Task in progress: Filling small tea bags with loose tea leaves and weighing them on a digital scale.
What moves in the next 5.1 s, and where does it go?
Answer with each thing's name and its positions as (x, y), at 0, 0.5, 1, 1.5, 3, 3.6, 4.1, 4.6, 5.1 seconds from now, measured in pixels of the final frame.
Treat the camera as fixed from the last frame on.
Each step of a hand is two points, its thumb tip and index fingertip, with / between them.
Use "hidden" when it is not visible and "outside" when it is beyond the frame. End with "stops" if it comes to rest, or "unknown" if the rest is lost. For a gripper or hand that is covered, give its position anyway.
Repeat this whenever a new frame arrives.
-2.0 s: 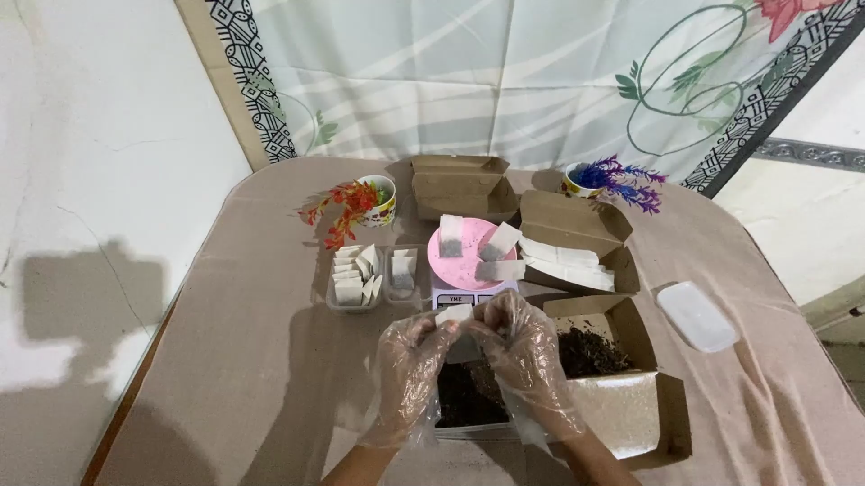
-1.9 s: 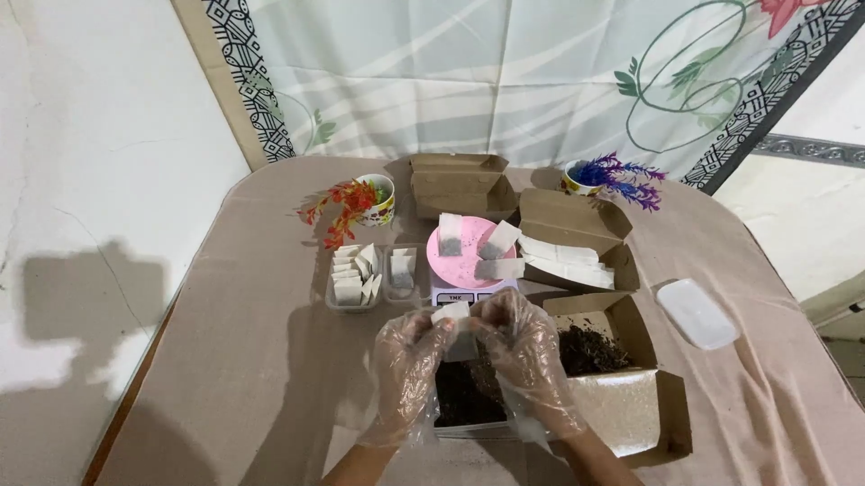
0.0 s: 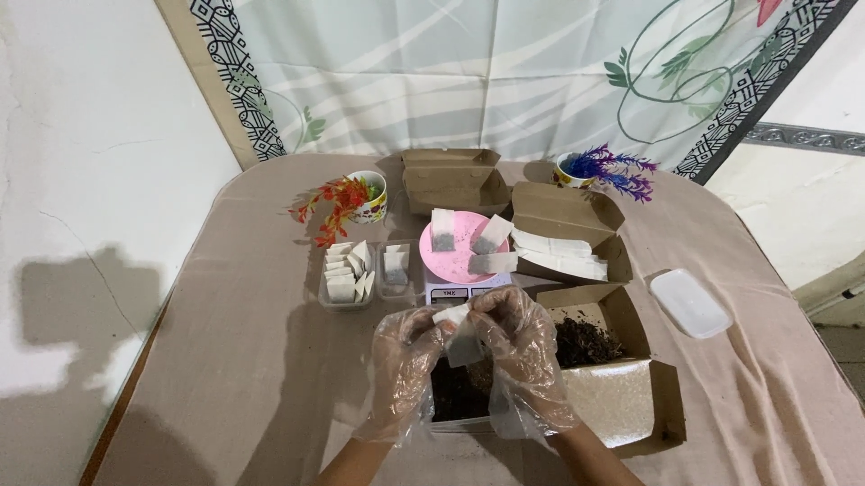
filled white tea bag: (459, 336) (457, 340) (458, 337) (458, 334) (459, 341) (458, 342) (461, 335) (427, 279) hidden
left hand: (453, 322)/(451, 312) (448, 328)/(449, 320) (457, 338)/(454, 313) (450, 326)/(442, 309) (460, 336)/(455, 318) (458, 332)/(458, 330) (443, 328)/(465, 337) (454, 353)/(462, 362) (464, 370)/(439, 385)
right hand: (472, 311)/(473, 313) (467, 320)/(470, 316) (462, 323)/(463, 315) (472, 331)/(469, 318) (470, 328)/(465, 319) (474, 339)/(471, 315) (515, 371)/(513, 345) (431, 266)/(439, 273) (396, 249)/(401, 265)

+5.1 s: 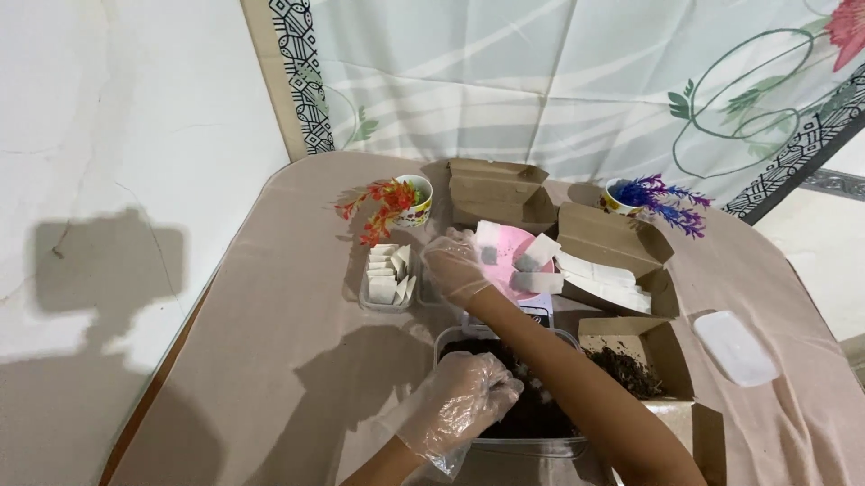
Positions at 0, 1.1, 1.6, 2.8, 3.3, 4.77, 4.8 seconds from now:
filled white tea bag: (488, 244) (492, 241) (502, 313) (503, 349) (512, 351) (512, 362) (512, 362)
left hand: (510, 388)/(483, 400) (505, 386)/(477, 398) (508, 342)/(488, 299) (442, 335)/(485, 331) (470, 360)/(460, 324) (503, 348)/(495, 340) (503, 347)/(498, 340)
right hand: (439, 256)/(442, 273) (492, 219)/(496, 233) (514, 288)/(509, 293) (512, 337)/(519, 340) (514, 338)/(515, 337) (512, 349)/(507, 340) (511, 350)/(507, 340)

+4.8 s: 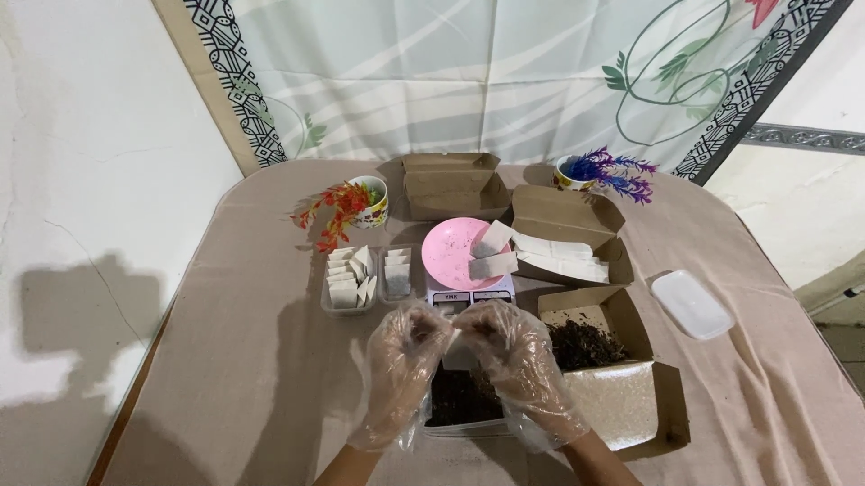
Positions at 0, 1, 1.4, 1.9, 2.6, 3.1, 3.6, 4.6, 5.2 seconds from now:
filled white tea bag: (458, 346) (460, 343) (457, 332) (433, 290) hidden hidden hidden (395, 274) (395, 274)
left hand: (450, 332)/(445, 326) (458, 337)/(450, 333) (462, 347)/(461, 330) (485, 375)/(479, 382) (481, 386)/(444, 397) (487, 389)/(450, 401) (485, 389)/(448, 401) (464, 362)/(454, 369) (431, 302)/(441, 329)
right hand: (462, 334)/(457, 324) (481, 341)/(476, 323) (482, 317)/(477, 311) (446, 282)/(442, 283) (407, 263)/(388, 256) (400, 264)/(383, 250) (399, 266)/(384, 253) (411, 255)/(393, 242) (491, 352)/(490, 353)

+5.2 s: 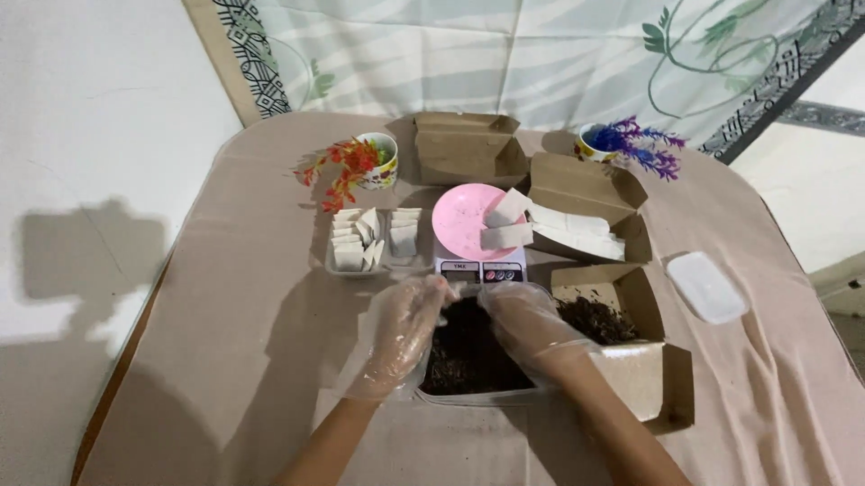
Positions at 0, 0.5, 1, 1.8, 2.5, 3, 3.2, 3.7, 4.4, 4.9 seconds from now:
left hand: (443, 273)/(451, 301) (451, 248)/(472, 272) (453, 240)/(473, 263) (447, 256)/(468, 274) (444, 254)/(467, 270) (438, 257)/(463, 270) (435, 258)/(461, 272) (431, 258)/(457, 272) (425, 264)/(455, 278) (423, 266)/(457, 279)
right hand: (497, 325)/(496, 325) (503, 326)/(502, 323) (496, 352)/(485, 348) (539, 311)/(540, 314) (503, 328)/(497, 326) (568, 310)/(568, 307) (609, 307)/(605, 320) (503, 327)/(510, 318) (582, 302)/(585, 306) (454, 327)/(452, 326)

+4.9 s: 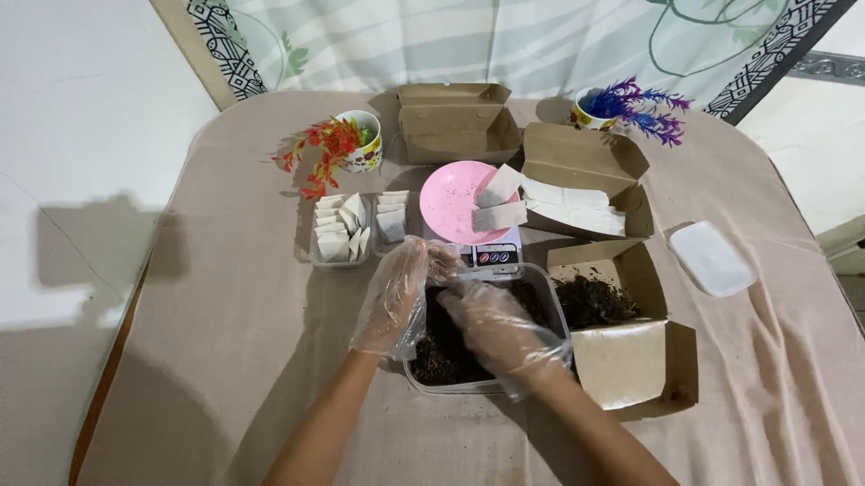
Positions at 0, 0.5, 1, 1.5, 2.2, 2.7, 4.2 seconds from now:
right hand: (448, 315)/(446, 314) (490, 275)/(487, 287) (590, 286)/(587, 279) (491, 312)/(488, 303) (461, 313)/(464, 316) (464, 309)/(468, 316) (477, 341)/(481, 334)

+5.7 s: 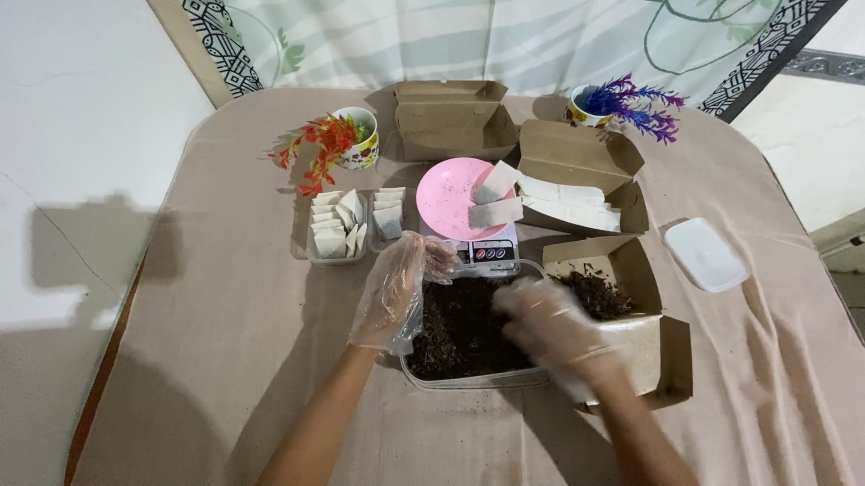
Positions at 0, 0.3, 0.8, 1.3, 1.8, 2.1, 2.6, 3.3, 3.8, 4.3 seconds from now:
right hand: (507, 321)/(502, 311) (498, 316)/(487, 315) (451, 306)/(459, 312) (512, 307)/(506, 303) (587, 293)/(580, 292) (507, 313)/(503, 304) (486, 302)/(483, 305) (495, 300)/(493, 292) (504, 310)/(501, 310) (493, 319)/(487, 322)

